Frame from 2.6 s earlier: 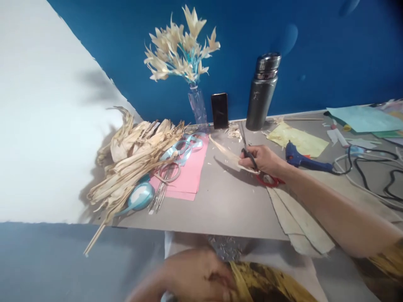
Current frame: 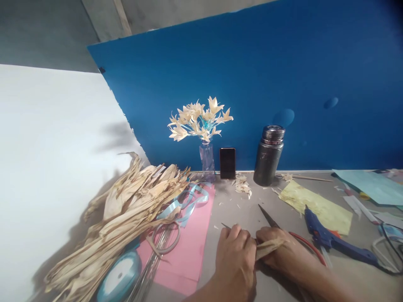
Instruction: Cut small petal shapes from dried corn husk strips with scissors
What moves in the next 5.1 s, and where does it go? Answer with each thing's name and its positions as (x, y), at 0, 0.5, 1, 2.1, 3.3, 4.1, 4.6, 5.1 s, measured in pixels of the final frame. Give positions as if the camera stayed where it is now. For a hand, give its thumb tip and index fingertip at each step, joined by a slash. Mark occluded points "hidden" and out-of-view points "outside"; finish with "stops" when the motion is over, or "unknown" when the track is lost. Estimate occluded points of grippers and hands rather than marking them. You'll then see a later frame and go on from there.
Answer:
dried corn husk strip: (262, 249) (261, 252) (262, 255) (251, 248) (248, 242) (257, 227) (248, 215) (232, 202)
left hand: (253, 256)/(255, 255) (249, 250)/(254, 257) (252, 263)/(256, 259) (246, 230)/(244, 236) (239, 223)/(240, 226) (262, 243)/(254, 252) (248, 227)/(245, 235) (234, 213)/(239, 226)

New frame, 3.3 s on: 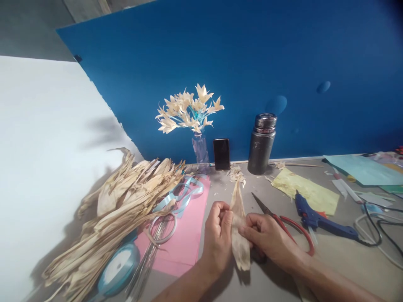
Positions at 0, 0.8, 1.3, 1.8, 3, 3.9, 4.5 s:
dried corn husk strip: (239, 228) (248, 214) (239, 203) (224, 191) (243, 219) (244, 196) (243, 210)
thin wooden stick: (303, 165) (303, 165) (303, 165) (300, 167) (235, 208) (262, 243) (269, 240)
left hand: (231, 211)/(232, 214) (252, 227)/(245, 236) (239, 214)/(237, 221) (226, 202)/(231, 214) (247, 220)/(243, 233) (233, 215)/(234, 208) (236, 210)/(228, 218)
right hand: (237, 226)/(252, 238) (269, 185)/(271, 198) (288, 164)/(288, 158) (298, 177)/(295, 183) (245, 214)/(239, 216) (250, 197)/(245, 204) (240, 209)/(244, 212)

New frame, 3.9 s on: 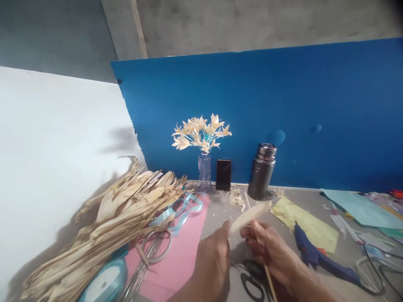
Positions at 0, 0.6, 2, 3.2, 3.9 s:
dried corn husk strip: (244, 219) (243, 233) (244, 232) (236, 241) (233, 228)
thin wooden stick: (263, 262) (272, 256) (249, 233) (251, 237) (242, 245)
left hand: (232, 238)/(234, 231) (237, 232)/(228, 241) (237, 238)/(227, 255) (240, 234)/(237, 251) (231, 222)/(232, 234)
right hand: (251, 220)/(245, 227) (241, 232)/(244, 236) (234, 234)/(243, 259) (240, 241)/(237, 230) (240, 234)/(230, 226)

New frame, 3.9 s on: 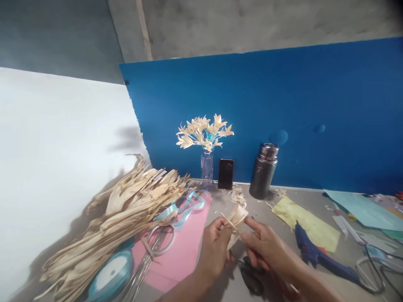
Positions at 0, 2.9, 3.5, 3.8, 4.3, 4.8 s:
dried corn husk strip: (235, 225) (218, 206) (170, 167) (203, 181) (239, 221) (239, 214)
thin wooden stick: (242, 236) (253, 298) (232, 215) (247, 218) (239, 232) (264, 203)
left hand: (233, 219)/(234, 231) (219, 217)/(218, 222) (173, 188)/(173, 196) (201, 194)/(201, 207) (235, 226)/(229, 240) (235, 224)/(229, 236)
right hand: (242, 230)/(232, 223) outside (218, 206)/(215, 208) (234, 199)/(225, 205) (232, 222)/(238, 247) (258, 200)/(253, 192)

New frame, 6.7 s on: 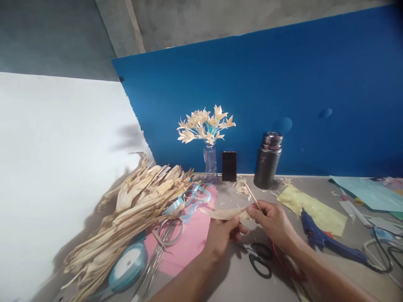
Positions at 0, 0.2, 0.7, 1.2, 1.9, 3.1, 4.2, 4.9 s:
dried corn husk strip: (230, 215) (240, 210) (239, 214) (235, 232) (240, 226) (237, 225) (234, 227) (240, 230)
thin wooden stick: (259, 209) (269, 207) (268, 208) (241, 223) (274, 212) (268, 224) (254, 227) (293, 183)
left hand: (241, 216)/(244, 225) (236, 213)/(232, 224) (245, 222)/(236, 228) (245, 222)/(247, 240) (249, 225)/(250, 237) (243, 227)/(245, 237) (243, 225)/(241, 241) (250, 229)/(245, 247)
right hand: (249, 208)/(257, 219) (254, 205)/(265, 216) (260, 196)/(254, 211) (238, 216)/(240, 238) (259, 204)/(252, 199) (256, 214)/(243, 209) (244, 228)/(237, 230) (288, 193)/(289, 187)

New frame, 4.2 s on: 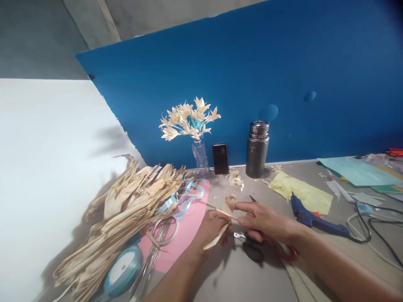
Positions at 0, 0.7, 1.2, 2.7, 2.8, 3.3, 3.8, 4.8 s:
dried corn husk strip: (224, 220) (231, 222) (231, 218) (236, 218) (236, 216) (237, 223) (240, 227) (239, 227)
thin wooden stick: (238, 220) (280, 170) (290, 166) (304, 169) stops
left hand: (233, 217)/(232, 232) (240, 220)/(237, 237) (238, 214)/(239, 228) (239, 215)/(235, 221) (237, 213)/(234, 220) (241, 217)/(238, 225) (243, 221)/(240, 230) (242, 222)/(239, 232)
right hand: (233, 220)/(227, 223) (276, 179)/(277, 174) (292, 163)/(294, 159) (238, 212)/(241, 224) (238, 215)/(243, 227) (240, 219)/(242, 225) (243, 220)/(242, 227) (247, 224)/(248, 232)

